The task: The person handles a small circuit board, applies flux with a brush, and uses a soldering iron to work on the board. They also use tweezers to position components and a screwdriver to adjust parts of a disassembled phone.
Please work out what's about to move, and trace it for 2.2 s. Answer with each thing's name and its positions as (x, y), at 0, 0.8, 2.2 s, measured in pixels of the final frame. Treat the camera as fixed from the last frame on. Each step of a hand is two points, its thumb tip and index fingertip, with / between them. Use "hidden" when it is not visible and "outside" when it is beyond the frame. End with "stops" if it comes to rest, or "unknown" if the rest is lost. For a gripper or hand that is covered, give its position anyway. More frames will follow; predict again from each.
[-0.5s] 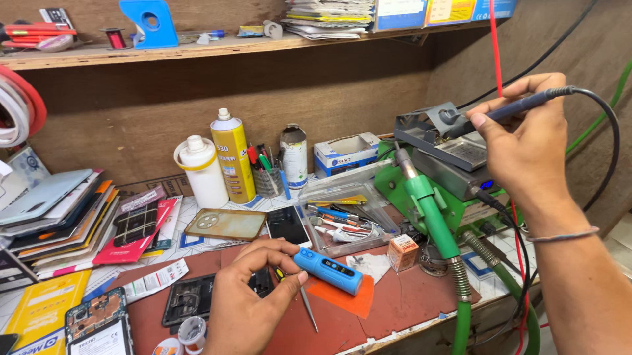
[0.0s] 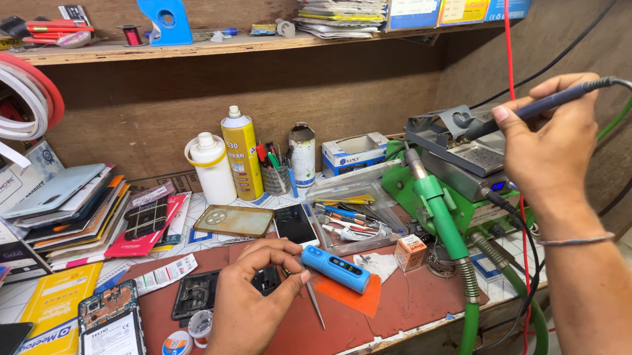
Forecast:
dark blue soldering iron: (529, 109) (522, 122) (361, 300)
small circuit board: hidden (270, 317) (250, 332)
left hand: (303, 277)/(296, 275) (272, 310)/(266, 297) (237, 348)/(233, 334)
right hand: (500, 110)/(543, 95) (491, 122)/(530, 107) (369, 291)/(376, 286)

